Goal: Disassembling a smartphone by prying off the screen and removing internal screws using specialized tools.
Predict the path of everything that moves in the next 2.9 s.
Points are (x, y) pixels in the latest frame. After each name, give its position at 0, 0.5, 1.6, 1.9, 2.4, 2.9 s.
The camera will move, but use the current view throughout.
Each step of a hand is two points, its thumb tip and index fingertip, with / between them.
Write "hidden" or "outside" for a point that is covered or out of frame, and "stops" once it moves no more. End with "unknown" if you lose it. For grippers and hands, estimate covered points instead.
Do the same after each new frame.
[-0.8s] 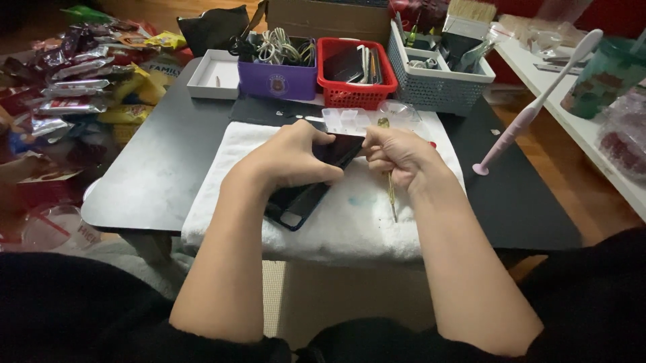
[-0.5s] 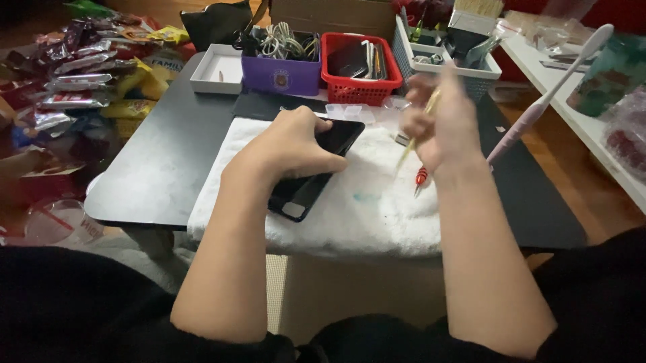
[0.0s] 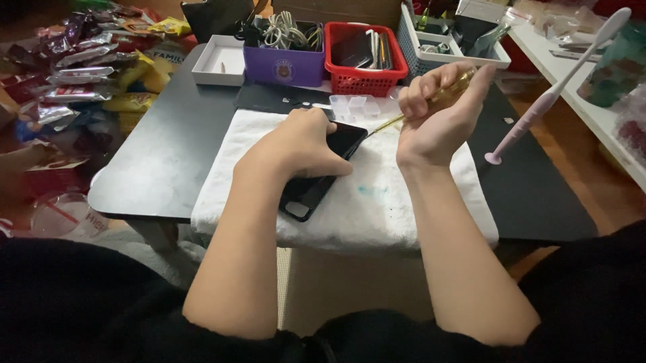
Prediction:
black smartphone: (320, 169) (319, 175) (319, 171) (318, 173) (313, 165) (312, 158)
yellow precision screwdriver: (424, 104) (410, 126) (414, 121) (410, 116) (407, 120) (412, 111)
left hand: (341, 169)/(320, 158) (336, 183)/(330, 147) (332, 182)/(333, 140) (333, 186)/(335, 140) (324, 177)/(333, 140) (332, 171)/(328, 149)
right hand: (488, 68)/(441, 89) (463, 95)/(426, 121) (475, 89)/(432, 110) (467, 73)/(426, 99) (453, 76)/(424, 101) (460, 76)/(437, 101)

